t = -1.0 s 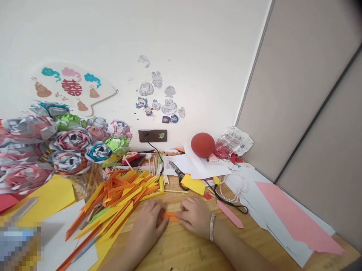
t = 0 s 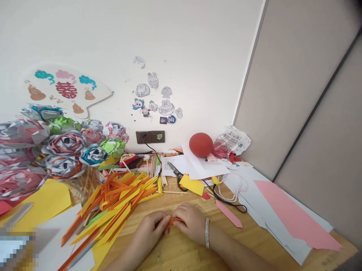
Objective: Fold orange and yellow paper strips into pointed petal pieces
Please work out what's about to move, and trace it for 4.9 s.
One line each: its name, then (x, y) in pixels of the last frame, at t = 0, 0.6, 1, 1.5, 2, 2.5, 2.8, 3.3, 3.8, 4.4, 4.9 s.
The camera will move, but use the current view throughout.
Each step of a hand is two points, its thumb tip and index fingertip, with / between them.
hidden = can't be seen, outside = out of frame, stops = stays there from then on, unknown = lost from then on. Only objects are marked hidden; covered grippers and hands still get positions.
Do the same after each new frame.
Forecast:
orange paper strip: (172, 221) (171, 224) (171, 227) (170, 226) (172, 225) (171, 223) (171, 218) (168, 217) (172, 218) (172, 214) (174, 218)
left hand: (171, 215)/(166, 232) (170, 219)/(167, 235) (170, 221)/(166, 234) (170, 222)/(168, 232) (170, 221)/(163, 238) (172, 223)/(167, 238) (172, 217)/(169, 222) (170, 216)/(167, 219) (168, 220)/(169, 228) (169, 215)/(171, 222) (173, 219)/(166, 231)
right hand: (174, 222)/(172, 223) (176, 222)/(173, 223) (174, 223)/(172, 226) (173, 221)/(172, 223) (174, 217)/(173, 222) (174, 217)/(171, 224) (175, 215)/(169, 214) (175, 216)/(171, 216) (172, 218)/(170, 224) (179, 206)/(171, 202) (179, 210)/(172, 206)

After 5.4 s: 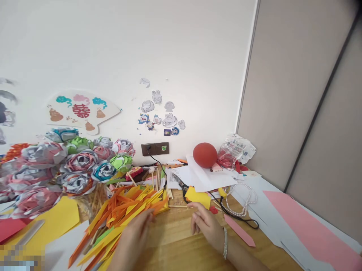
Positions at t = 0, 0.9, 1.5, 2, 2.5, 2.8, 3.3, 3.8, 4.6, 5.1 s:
small yellow paper piece: (198, 197) (198, 196) (197, 197) (179, 232) (180, 238) (179, 239) (180, 238) (181, 238) (182, 237) (185, 237)
left hand: (151, 219)/(154, 216) (156, 235)/(172, 222) (175, 247)/(180, 241) (185, 261)/(186, 255) (180, 264)/(184, 252) (181, 267)/(185, 251) (182, 266)/(186, 250) (182, 266)/(183, 245) (184, 268)/(182, 245) (179, 264)/(180, 243)
right hand: (191, 214)/(186, 208) (205, 203)/(202, 207) (199, 207)/(197, 214) (183, 238)/(182, 239) (182, 237)/(181, 237) (184, 236)/(182, 237) (185, 234)/(183, 236) (184, 234)/(182, 235) (184, 228)/(181, 230) unknown

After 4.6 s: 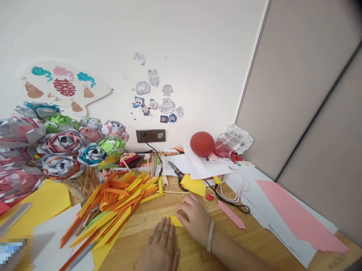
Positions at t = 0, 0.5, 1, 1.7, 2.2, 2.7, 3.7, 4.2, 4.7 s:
left hand: (178, 249)/(176, 228) (173, 245)/(174, 226) (174, 242)/(172, 225) (175, 245)/(173, 225) (170, 226)/(173, 230) (172, 228)/(176, 228) (174, 228)/(174, 234) (176, 235)/(176, 240) (176, 233)/(175, 239)

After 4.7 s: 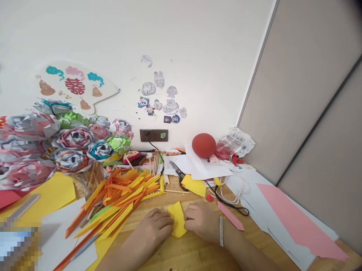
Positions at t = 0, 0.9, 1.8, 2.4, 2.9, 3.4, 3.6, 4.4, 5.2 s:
left hand: (176, 229)/(174, 235) (172, 226)/(172, 233) (174, 228)/(175, 232) (175, 226)/(175, 228) (175, 226)/(175, 229) (174, 226)/(175, 228) (176, 224)/(174, 228) (163, 215)/(174, 204) (178, 237)/(176, 230)
right hand: (184, 224)/(188, 229) (180, 231)/(181, 228) (180, 231)/(182, 228) (178, 231)/(181, 223) (178, 233)/(182, 224) (177, 237)/(182, 220) (177, 237)/(182, 220) (180, 242)/(180, 221) (175, 224)/(178, 226)

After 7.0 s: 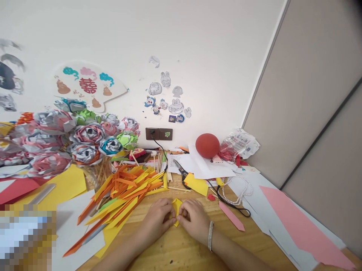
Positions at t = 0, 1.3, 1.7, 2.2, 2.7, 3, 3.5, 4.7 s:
left hand: (174, 217)/(173, 220) (173, 217)/(171, 219) (173, 216)/(171, 219) (176, 214)/(171, 218) (175, 214)/(170, 217) (176, 214)/(171, 217) (170, 212)/(166, 212) (169, 214)/(165, 218)

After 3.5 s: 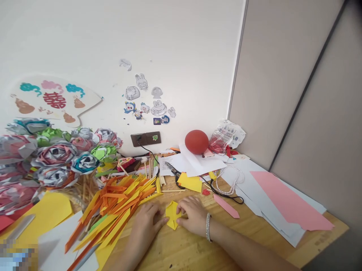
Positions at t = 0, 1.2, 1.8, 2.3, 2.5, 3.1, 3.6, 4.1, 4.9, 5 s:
left hand: (167, 217)/(163, 217) (165, 219)/(161, 225) (163, 216)/(162, 223) (163, 216)/(163, 221) (165, 215)/(163, 221) (163, 215)/(158, 220) (162, 215)/(157, 221) (169, 224)/(175, 224) (167, 221)/(166, 228) (165, 219)/(165, 226)
right hand: (177, 222)/(178, 215) (177, 223)/(180, 216) (178, 215)/(180, 214) (177, 213)/(180, 213) (177, 211)/(180, 213) (173, 214)/(172, 214) (189, 215)/(179, 218) (178, 222)/(179, 224) (182, 218)/(180, 218) (181, 220)/(179, 219)

